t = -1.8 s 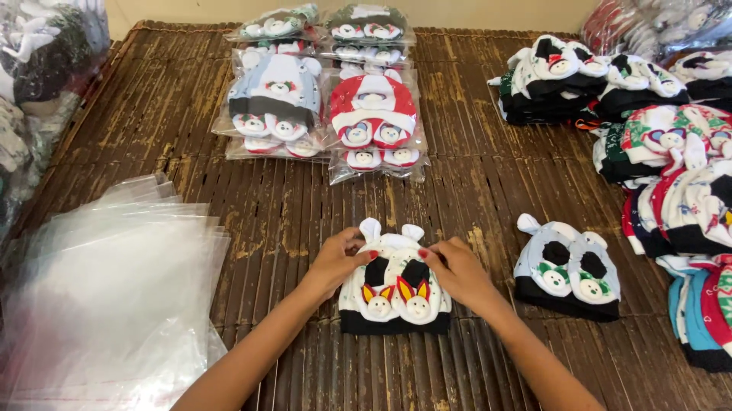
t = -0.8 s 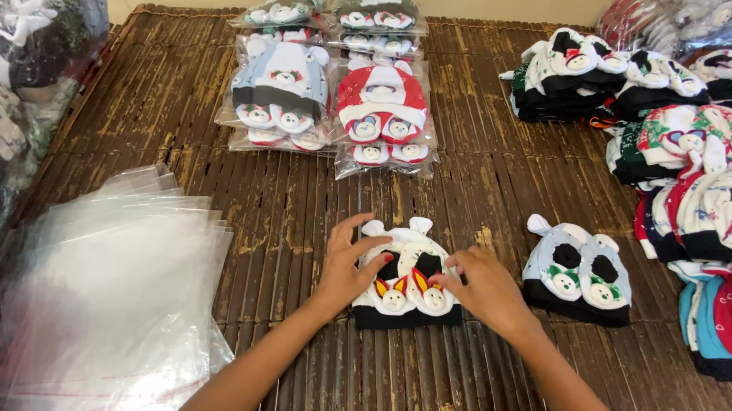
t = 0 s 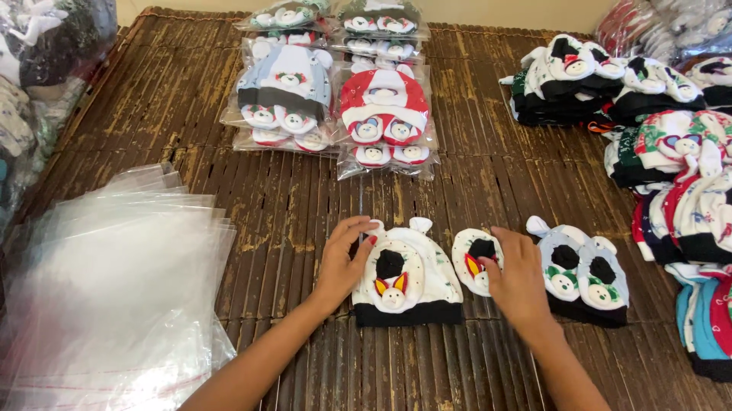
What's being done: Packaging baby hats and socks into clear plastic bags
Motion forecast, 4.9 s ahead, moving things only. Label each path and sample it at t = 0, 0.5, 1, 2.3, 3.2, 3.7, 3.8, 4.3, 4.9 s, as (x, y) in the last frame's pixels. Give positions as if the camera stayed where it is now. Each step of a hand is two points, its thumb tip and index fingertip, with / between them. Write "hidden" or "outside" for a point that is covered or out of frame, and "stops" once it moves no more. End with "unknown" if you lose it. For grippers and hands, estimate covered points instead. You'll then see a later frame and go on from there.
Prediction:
white baby hat with black brim: (408, 276) (408, 276) (406, 275) (410, 253) (412, 248) (413, 247) (412, 249) stops
white bunny baby sock: (391, 277) (397, 272) (446, 238) (395, 298) (395, 300) (395, 300) (395, 301) (394, 307) (393, 308)
left hand: (373, 238)/(380, 224) (384, 255)/(386, 248) (403, 328)/(404, 302) (404, 279)/(413, 269) (394, 268)/(400, 252) (397, 275)/(404, 262) (397, 276)/(403, 262) (389, 269)/(400, 258) (385, 265)/(395, 250)
right hand: (481, 259)/(488, 233) (420, 274)/(409, 271) (476, 236)/(451, 231) (403, 314)/(396, 293) (402, 316)/(407, 306) (397, 318)/(401, 299) (397, 321)/(400, 302) (395, 326)/(398, 312) (391, 330)/(395, 312)

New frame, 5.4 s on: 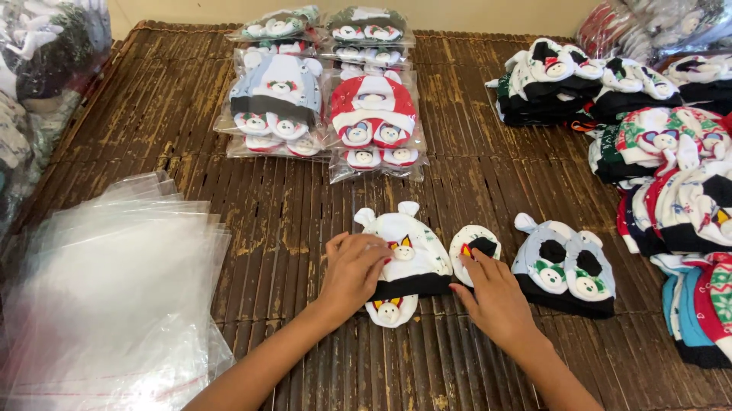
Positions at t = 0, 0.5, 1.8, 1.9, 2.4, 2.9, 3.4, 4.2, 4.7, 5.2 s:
white bunny baby sock: (474, 253) (474, 254) (473, 259) (473, 259) (473, 259) (473, 259) (471, 251) (414, 300) (426, 302) (434, 302)
left hand: (382, 262)/(390, 253) (382, 244)/(390, 235) (390, 257)/(408, 246) (383, 251)/(408, 241) (377, 242)/(397, 236) (367, 252)/(401, 245) (404, 274)/(408, 266) (404, 272)/(406, 270) (413, 292)/(413, 286) (408, 285)/(426, 273)
right hand: (456, 286)/(466, 255) (455, 286)/(459, 257) (391, 308)/(396, 271) (391, 309)/(395, 272) (392, 308)/(396, 270) (410, 291)/(405, 263) (472, 279)/(463, 250) (415, 331)/(400, 307) (412, 320)/(423, 293) (461, 293)/(452, 278)

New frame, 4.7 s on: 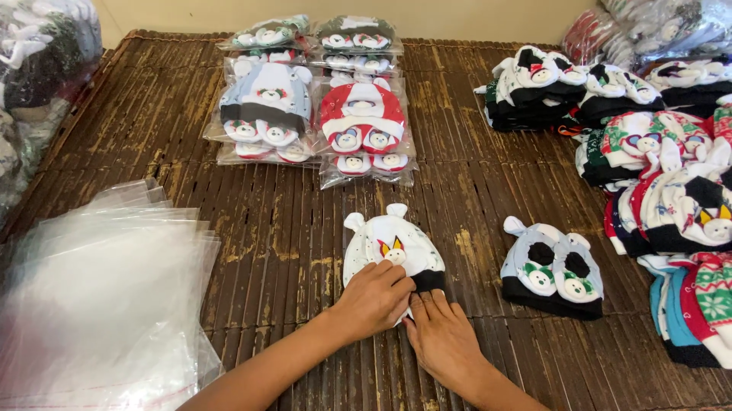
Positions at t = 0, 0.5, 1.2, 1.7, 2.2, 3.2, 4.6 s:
left hand: (405, 294)/(406, 288) (401, 287)/(418, 275) (406, 301)/(419, 295) (409, 307)/(422, 294) (409, 294)/(425, 281) (364, 305)/(370, 293) (356, 299)/(377, 277)
right hand: (406, 323)/(416, 295) (453, 295)/(444, 280) (442, 305)/(432, 289) (443, 314)/(444, 301) (438, 303)/(441, 287) (402, 304)/(396, 300) (440, 269)/(427, 259)

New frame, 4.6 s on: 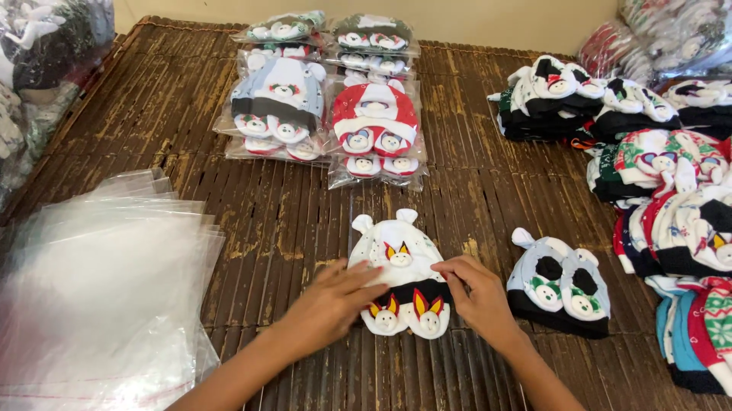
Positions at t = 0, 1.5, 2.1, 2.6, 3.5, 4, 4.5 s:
white baby hat with black brim: (398, 263) (395, 265) (399, 264) (397, 268) (393, 323) (405, 315) (400, 300)
white bunny baby sock: (384, 316) (384, 316) (384, 316) (388, 326) (409, 389) (406, 381) (404, 375)
white bunny baby sock: (429, 316) (429, 316) (429, 316) (428, 323) (446, 371) (458, 345) hidden
clear plastic bag: hidden (379, 235) (369, 226) (355, 229) (355, 239) (355, 224) (357, 235)
left hand: (359, 306)/(382, 285) (378, 300)/(381, 273) (380, 269)/(376, 264) (379, 261)/(387, 252) (382, 278)/(381, 284) (384, 272)/(398, 250) (403, 286)/(407, 261)
right hand: (446, 279)/(434, 268) (414, 264)/(408, 265) (414, 268)/(439, 270) (401, 270)/(417, 262) (413, 310)/(423, 275) (376, 309)/(389, 289) (376, 330)/(376, 318)

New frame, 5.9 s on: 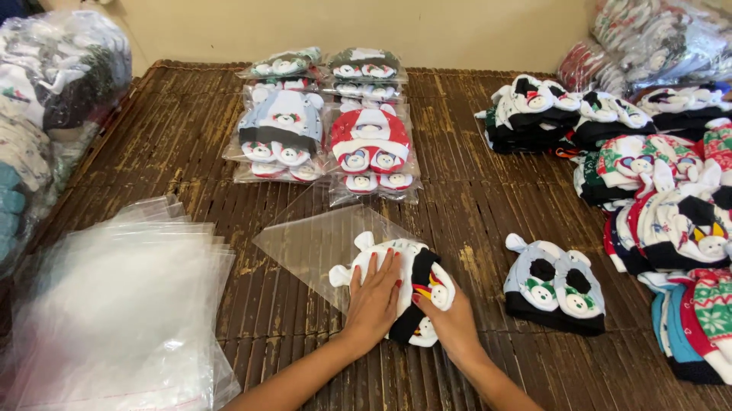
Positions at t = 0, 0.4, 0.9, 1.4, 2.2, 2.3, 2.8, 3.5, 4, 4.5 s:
white baby hat with black brim: (389, 283) (381, 284) (384, 274) (392, 272) (387, 269) (390, 270) (389, 269) (380, 261) (381, 250) (377, 262)
white bunny baby sock: (423, 330) (421, 334) (393, 310) (392, 315) (376, 315) (377, 314) (384, 313) (362, 305) (362, 277) (360, 305)
white bunny baby sock: (438, 292) (440, 296) (424, 284) (425, 297) (419, 298) (422, 298) (420, 302) (399, 305) (401, 279) (398, 305)
clear plastic bag: (341, 260) (350, 271) (384, 273) (395, 279) (399, 286) (400, 288) (400, 296) (386, 294) (383, 264) (377, 272)
left hand: (394, 291)/(398, 257) (415, 303)/(417, 260) (435, 343)/(449, 302) (434, 354)/(455, 318) (429, 382)/(453, 342) (433, 385)/(446, 345) (353, 317)/(357, 330) (333, 321)/(333, 324) (325, 298)/(327, 296) (326, 298)/(321, 297)
right hand: (418, 304)/(423, 283) (423, 308)/(419, 291) (430, 402)/(430, 373) unknown

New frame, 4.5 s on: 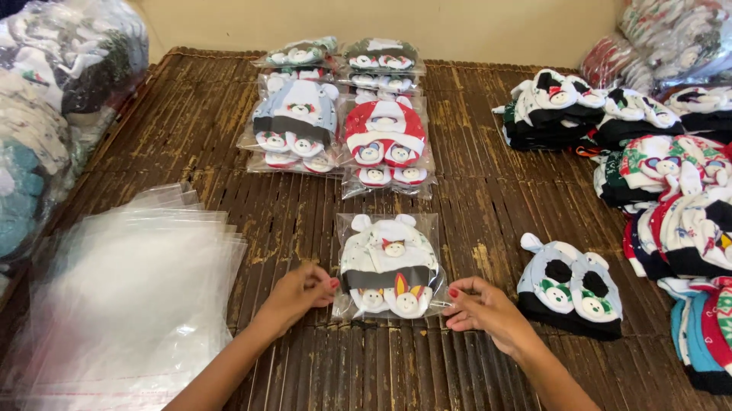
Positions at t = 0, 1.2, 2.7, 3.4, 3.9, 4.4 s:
white baby hat with black brim: (389, 256) (390, 103) (383, 104) stops
white bunny baby sock: (371, 298) (370, 130) (364, 131) stops
white bunny baby sock: (408, 299) (401, 133) (395, 132) stops
clear plastic bag: (389, 266) (391, 111) (384, 111) stops
light blue baby hat with black brim: (570, 290) (570, 290) (425, 271) (409, 276) stops
light blue bear baby sock: (556, 281) (556, 281) (405, 273) (392, 279) (393, 279) (396, 267)
light blue bear baby sock: (595, 291) (595, 291) (445, 273) (430, 281) (472, 277) (478, 278)
left hand: (336, 290)/(331, 288) (345, 129)/(349, 119) (373, 247)/(382, 243) (392, 267)/(385, 233) (387, 269)/(378, 230) (377, 249)/(372, 231)
right hand: (452, 300)/(448, 293) (434, 138)/(432, 121) (413, 293)/(402, 278) (439, 258)/(446, 260) (466, 258)/(466, 242) (420, 275)/(412, 267)

